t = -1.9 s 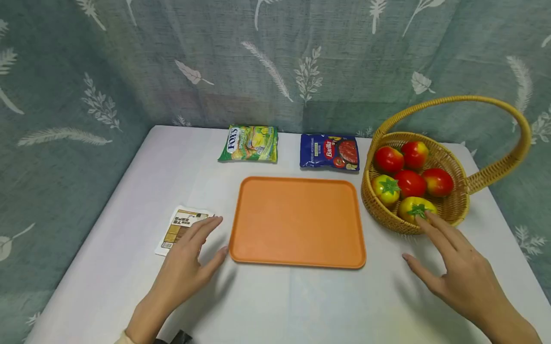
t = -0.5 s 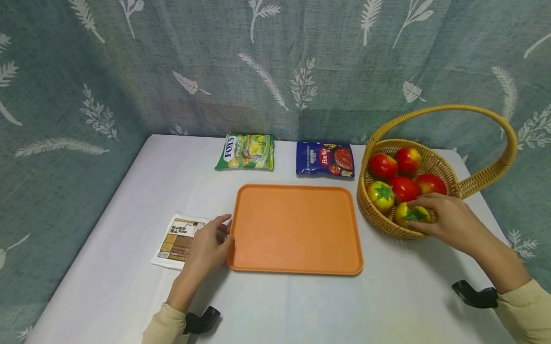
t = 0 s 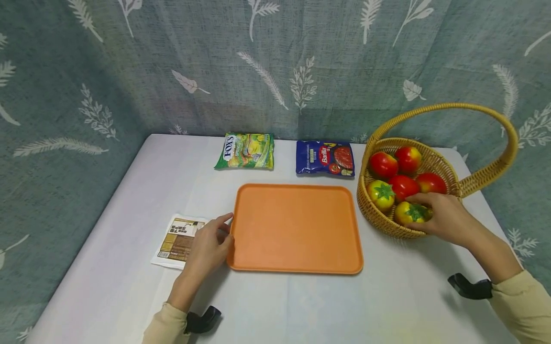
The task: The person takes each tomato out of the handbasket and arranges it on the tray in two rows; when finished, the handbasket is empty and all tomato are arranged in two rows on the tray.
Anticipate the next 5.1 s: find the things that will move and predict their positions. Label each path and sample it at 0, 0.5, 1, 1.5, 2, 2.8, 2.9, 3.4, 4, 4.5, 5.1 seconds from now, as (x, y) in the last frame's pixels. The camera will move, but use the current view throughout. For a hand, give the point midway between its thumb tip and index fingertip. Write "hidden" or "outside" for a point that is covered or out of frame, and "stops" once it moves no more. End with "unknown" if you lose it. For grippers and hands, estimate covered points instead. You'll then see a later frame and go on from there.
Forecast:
yellow-green tomato: (412, 214) (413, 213) (419, 204) (412, 199) (396, 196) (357, 198) (350, 198) (315, 198) (292, 196) (273, 196) (259, 196)
right hand: (396, 213) (399, 212) (406, 204) (398, 200) (383, 198) (343, 198) (336, 198) (301, 200) (277, 198) (260, 195) (246, 197)

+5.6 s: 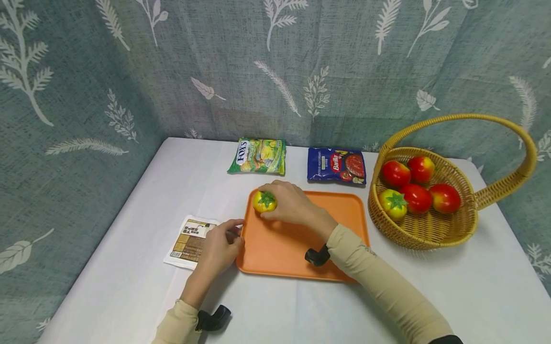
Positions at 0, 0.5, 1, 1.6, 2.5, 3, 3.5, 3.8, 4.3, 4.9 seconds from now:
right hand: (253, 203) (254, 201) (257, 195) (262, 191) (297, 191) (322, 193) (347, 195) (364, 195) (382, 198) (384, 200)

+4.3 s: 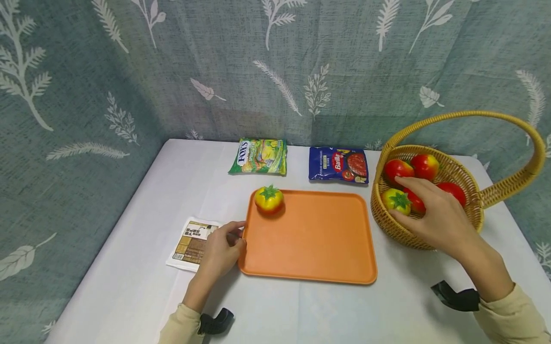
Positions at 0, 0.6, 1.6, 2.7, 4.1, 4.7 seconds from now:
yellow-green tomato: (396, 202) (396, 202) (392, 200) (399, 194) (369, 193) (354, 193)
right hand: (385, 198) (387, 200) (378, 200) (385, 195) (354, 194) (339, 194)

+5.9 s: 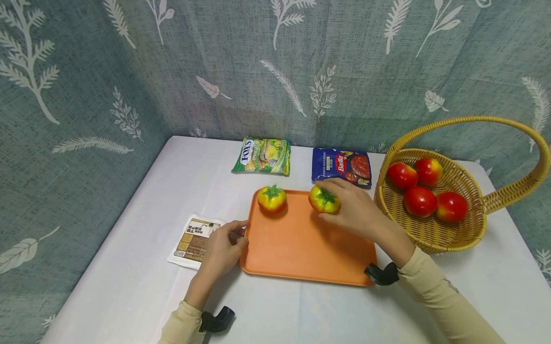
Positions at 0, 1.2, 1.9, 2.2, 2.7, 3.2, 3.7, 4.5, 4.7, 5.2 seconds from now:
yellow-green tomato: (325, 199) (312, 204) stops
right hand: (309, 199) (299, 204) (300, 204) (305, 206) (315, 208) (330, 205) (353, 198) (382, 196) (389, 193) (403, 191)

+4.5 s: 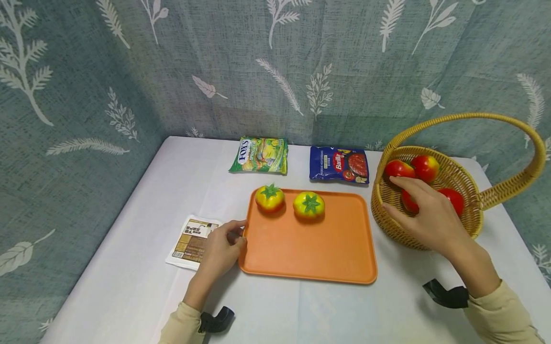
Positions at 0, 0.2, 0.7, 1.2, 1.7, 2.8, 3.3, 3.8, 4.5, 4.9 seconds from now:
red tomato: (412, 202) (412, 202) (412, 202) (417, 198) (414, 196) (415, 197) (413, 194) (409, 193) (394, 193) (380, 193)
right hand: (379, 194) (386, 191) (400, 189) (408, 190) (405, 191) (401, 195) (401, 192) (397, 192) (381, 192) (364, 193)

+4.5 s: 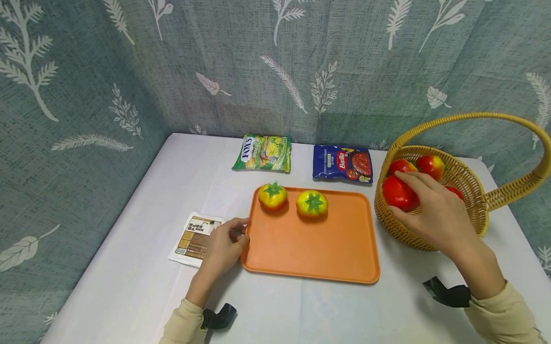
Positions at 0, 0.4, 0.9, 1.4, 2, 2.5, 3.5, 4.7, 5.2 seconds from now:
red tomato: (399, 193) (384, 193) (368, 195) (357, 198) (349, 203) stops
right hand: (386, 192) (368, 193) (353, 194) (343, 196) (335, 201) (335, 201) (336, 203) (378, 197) (395, 196)

